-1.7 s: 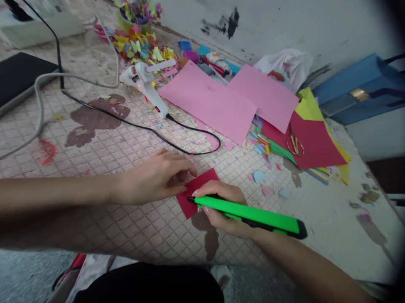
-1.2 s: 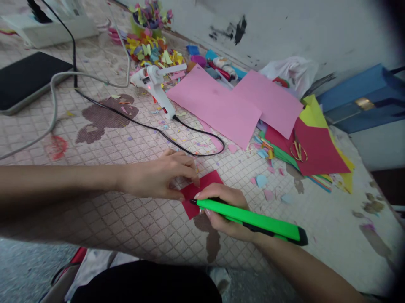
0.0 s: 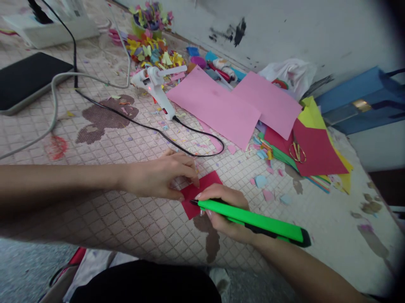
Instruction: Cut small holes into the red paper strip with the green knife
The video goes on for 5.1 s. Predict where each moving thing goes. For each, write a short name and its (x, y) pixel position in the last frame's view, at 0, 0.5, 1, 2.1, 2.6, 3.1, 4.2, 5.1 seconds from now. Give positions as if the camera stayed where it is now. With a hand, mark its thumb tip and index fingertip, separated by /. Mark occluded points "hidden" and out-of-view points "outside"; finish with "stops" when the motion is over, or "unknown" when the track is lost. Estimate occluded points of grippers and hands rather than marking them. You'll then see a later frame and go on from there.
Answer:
green utility knife: (249, 221) (248, 223) (247, 226) (247, 234) (253, 231) (253, 235) (259, 220) (263, 235)
left hand: (181, 195)/(196, 192) (183, 195)/(196, 192) (183, 195)/(197, 192) (181, 195)/(196, 192) (180, 197)/(196, 191) (183, 200)/(196, 191) (184, 199)/(196, 191) (190, 205)/(196, 189)
right hand: (207, 206)/(198, 204) (207, 208)/(195, 203) (205, 209)/(194, 204) (204, 210)/(193, 205) (208, 209)/(200, 203) (207, 211)/(199, 203) (213, 203)/(206, 197) (215, 210)/(207, 206)

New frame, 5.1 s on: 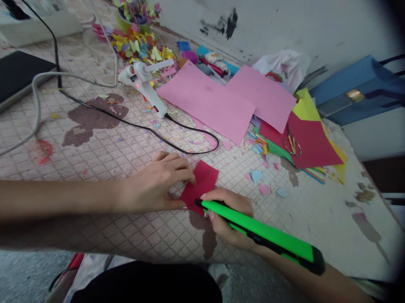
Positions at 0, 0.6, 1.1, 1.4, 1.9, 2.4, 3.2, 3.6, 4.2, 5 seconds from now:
green utility knife: (258, 230) (256, 232) (260, 228) (258, 231) (256, 234) (259, 230) (256, 229) (258, 227) (256, 227) (267, 209)
left hand: (185, 203)/(191, 187) (185, 202)/(191, 187) (185, 203)/(191, 187) (186, 203)/(191, 186) (186, 202)/(190, 186) (187, 203)/(191, 187) (187, 202)/(190, 186) (187, 203)/(189, 186) (187, 204)/(189, 187) (180, 196)/(200, 184)
right hand: (210, 208)/(202, 204) (209, 208)/(200, 204) (214, 208)/(206, 203) (211, 208)/(204, 203) (211, 210)/(201, 204) (212, 208)/(204, 204) (211, 208)/(201, 205) (212, 208)/(203, 204) (212, 207)/(203, 203) (223, 191)/(219, 182)

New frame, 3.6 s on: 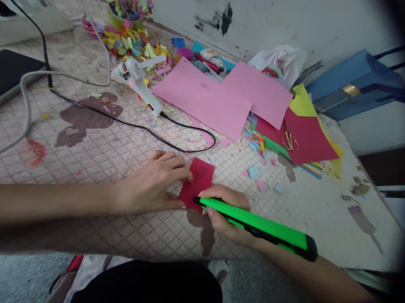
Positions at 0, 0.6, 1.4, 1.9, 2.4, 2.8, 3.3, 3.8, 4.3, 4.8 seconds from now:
green utility knife: (254, 223) (253, 223) (263, 205) (252, 190) (249, 190) (253, 190) (256, 205) (253, 209) stops
red paper strip: (197, 184) (197, 184) (197, 184) (194, 183) (191, 187) (184, 190) stops
left hand: (184, 202)/(187, 185) (184, 202)/(187, 185) (177, 195)/(197, 182) (183, 199)/(204, 176) (178, 200)/(212, 176) (182, 208)/(203, 175) (181, 210)/(198, 182) stops
right hand: (209, 205)/(200, 202) (209, 204)/(200, 201) (220, 189)/(216, 179) (217, 186)/(212, 179) (214, 189)/(207, 182) (218, 188)/(212, 181) (213, 201)/(205, 196) (211, 208)/(201, 201) stops

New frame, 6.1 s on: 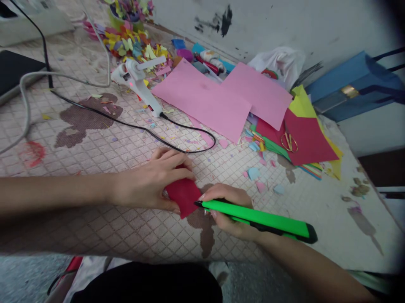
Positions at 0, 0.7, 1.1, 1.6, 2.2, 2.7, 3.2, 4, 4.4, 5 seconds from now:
green utility knife: (255, 218) (253, 220) (253, 225) (257, 216) (256, 219) (255, 221) (255, 229) (257, 222) (256, 226) (258, 221)

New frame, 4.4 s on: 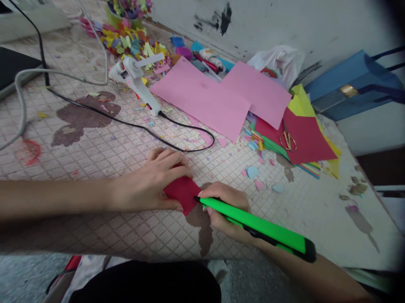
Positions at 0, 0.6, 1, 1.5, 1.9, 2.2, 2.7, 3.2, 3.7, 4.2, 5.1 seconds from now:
green utility knife: (254, 224) (256, 219) (255, 221) (253, 224) (258, 214) (257, 216) (257, 217) (253, 218) (253, 219) (251, 226) (253, 220)
right hand: (208, 206)/(198, 202) (211, 203)/(202, 199) (209, 202)/(201, 198) (208, 204)/(200, 201) (212, 201)/(205, 196) (211, 203)/(205, 196) (212, 200)/(204, 194) (210, 201)/(202, 195) (209, 201)/(200, 195) (207, 204)/(197, 197) (209, 201)/(201, 196)

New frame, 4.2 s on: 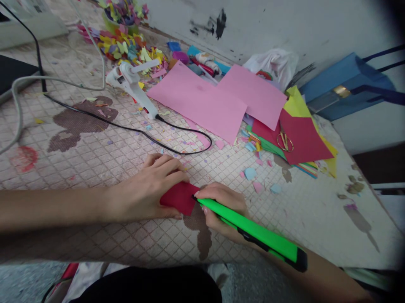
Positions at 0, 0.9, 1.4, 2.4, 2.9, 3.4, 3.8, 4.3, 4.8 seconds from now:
green utility knife: (249, 228) (251, 222) (251, 223) (253, 219) (251, 221) (256, 218) (254, 221) (252, 222) (250, 227)

